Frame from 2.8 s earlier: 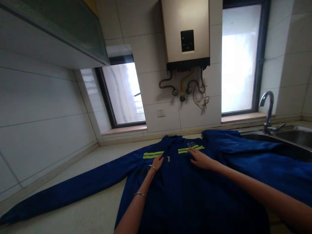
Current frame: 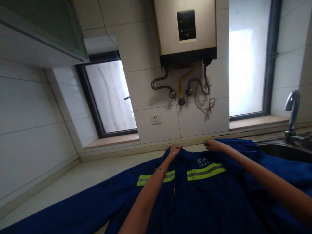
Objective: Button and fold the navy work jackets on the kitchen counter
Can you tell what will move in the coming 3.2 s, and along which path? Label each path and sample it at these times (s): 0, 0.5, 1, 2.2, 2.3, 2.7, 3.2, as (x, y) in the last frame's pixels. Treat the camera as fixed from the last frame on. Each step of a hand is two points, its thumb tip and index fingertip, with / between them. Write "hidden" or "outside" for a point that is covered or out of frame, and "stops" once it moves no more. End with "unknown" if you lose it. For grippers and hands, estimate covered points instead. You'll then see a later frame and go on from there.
left hand: (182, 148)/(182, 149) (180, 153)/(181, 150) (174, 136)/(175, 136) (175, 164)/(174, 161) (173, 163)/(174, 161) (170, 162)/(170, 155) (175, 167)/(175, 168)
right hand: (209, 148)/(206, 148) (185, 155)/(185, 153) (191, 142)/(191, 144) (179, 155)/(178, 153) (179, 152)/(179, 151) (181, 152)/(182, 148) (180, 167)/(179, 163)

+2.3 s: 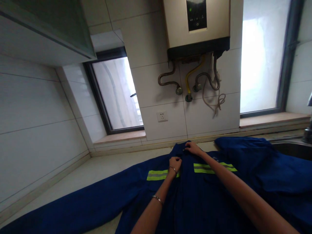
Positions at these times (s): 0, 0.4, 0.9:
left hand: (180, 160)/(181, 158) (177, 159)/(177, 151) (182, 164)/(182, 164)
right hand: (186, 149)/(186, 147) (188, 148)/(189, 145) (187, 164)/(186, 160)

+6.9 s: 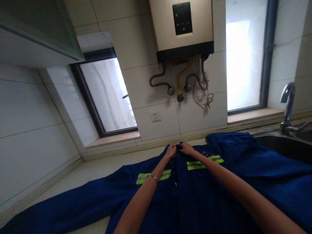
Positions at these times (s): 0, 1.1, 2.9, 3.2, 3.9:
navy work jacket with yellow reflective stripes: (185, 198) outside (198, 230) (195, 225) (186, 197)
left hand: (177, 147)/(178, 148) outside unknown
right hand: (180, 150)/(181, 148) (179, 182)/(180, 175) (195, 170)/(197, 160) (192, 162)/(190, 156) unknown

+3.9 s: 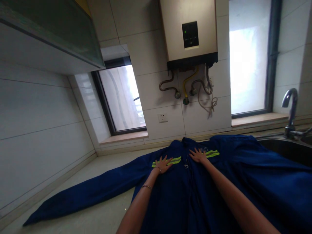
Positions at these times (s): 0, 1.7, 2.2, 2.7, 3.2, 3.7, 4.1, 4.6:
navy work jacket with yellow reflective stripes: (190, 190) (203, 219) (206, 224) outside outside stops
left hand: (173, 164)/(172, 158) outside outside outside unknown

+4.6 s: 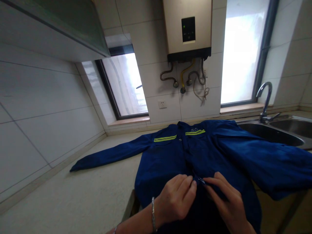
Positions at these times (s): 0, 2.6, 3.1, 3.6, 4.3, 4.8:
left hand: (192, 194)/(197, 185) (209, 206)/(208, 201) (210, 195)/(209, 191) (209, 202)/(207, 212) (208, 193)/(206, 200) (206, 193)/(196, 188)
right hand: (208, 189)/(205, 183) (213, 205)/(211, 226) unknown

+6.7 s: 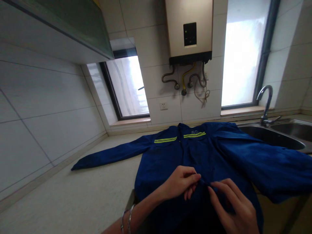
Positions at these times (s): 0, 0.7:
left hand: (201, 175)/(196, 185) (202, 185)/(199, 191)
right hand: (210, 193)/(209, 183) (207, 190)/(209, 207)

